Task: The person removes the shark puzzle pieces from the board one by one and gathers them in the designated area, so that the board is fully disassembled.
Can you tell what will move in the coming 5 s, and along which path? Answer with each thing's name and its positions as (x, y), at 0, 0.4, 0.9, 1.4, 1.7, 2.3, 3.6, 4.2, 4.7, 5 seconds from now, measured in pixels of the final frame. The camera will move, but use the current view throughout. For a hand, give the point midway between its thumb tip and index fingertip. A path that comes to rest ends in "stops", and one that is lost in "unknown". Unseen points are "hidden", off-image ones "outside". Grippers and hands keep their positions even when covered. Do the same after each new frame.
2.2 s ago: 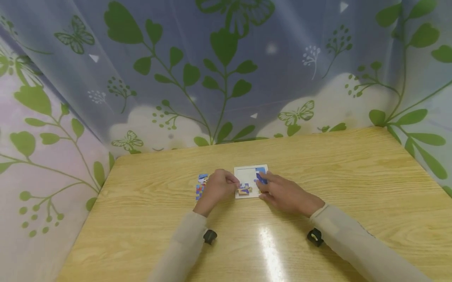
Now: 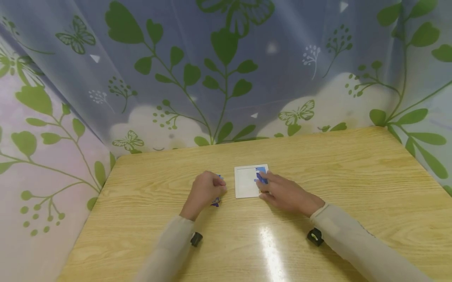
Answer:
light blue corner puzzle piece: (261, 170) (261, 170) (261, 170) (260, 170) (261, 170) (261, 169) (259, 168) (240, 170) (230, 173) (228, 175)
left hand: (226, 186) (244, 176) (254, 173) (255, 172) (256, 172) (255, 171) (253, 171) (235, 171) (225, 175) (224, 176)

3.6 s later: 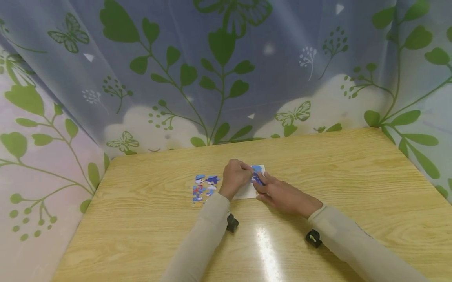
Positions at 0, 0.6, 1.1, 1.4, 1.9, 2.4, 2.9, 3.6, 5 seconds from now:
light blue corner puzzle piece: (256, 169) (237, 171) (227, 174) (225, 176) stops
dark blue and white edge puzzle piece: (258, 180) (258, 180) (258, 180) (258, 180) (258, 180) (258, 180) (259, 180) (259, 181) (225, 186)
left hand: (250, 171) (232, 172) (222, 176) (221, 177) (227, 175) (250, 179) (250, 179) (251, 179) (219, 185)
right hand: (255, 186) (255, 187) (255, 186) (255, 186) (255, 186) (254, 186) (257, 188) (263, 193) (263, 193)

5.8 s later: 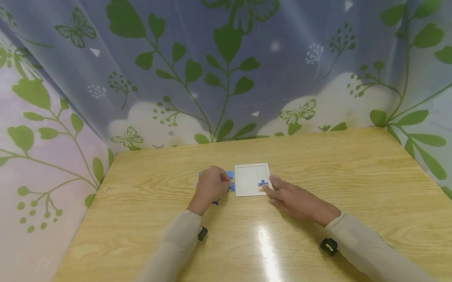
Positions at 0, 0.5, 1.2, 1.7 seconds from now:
left hand: (230, 182) (253, 184) (259, 183) (251, 180)

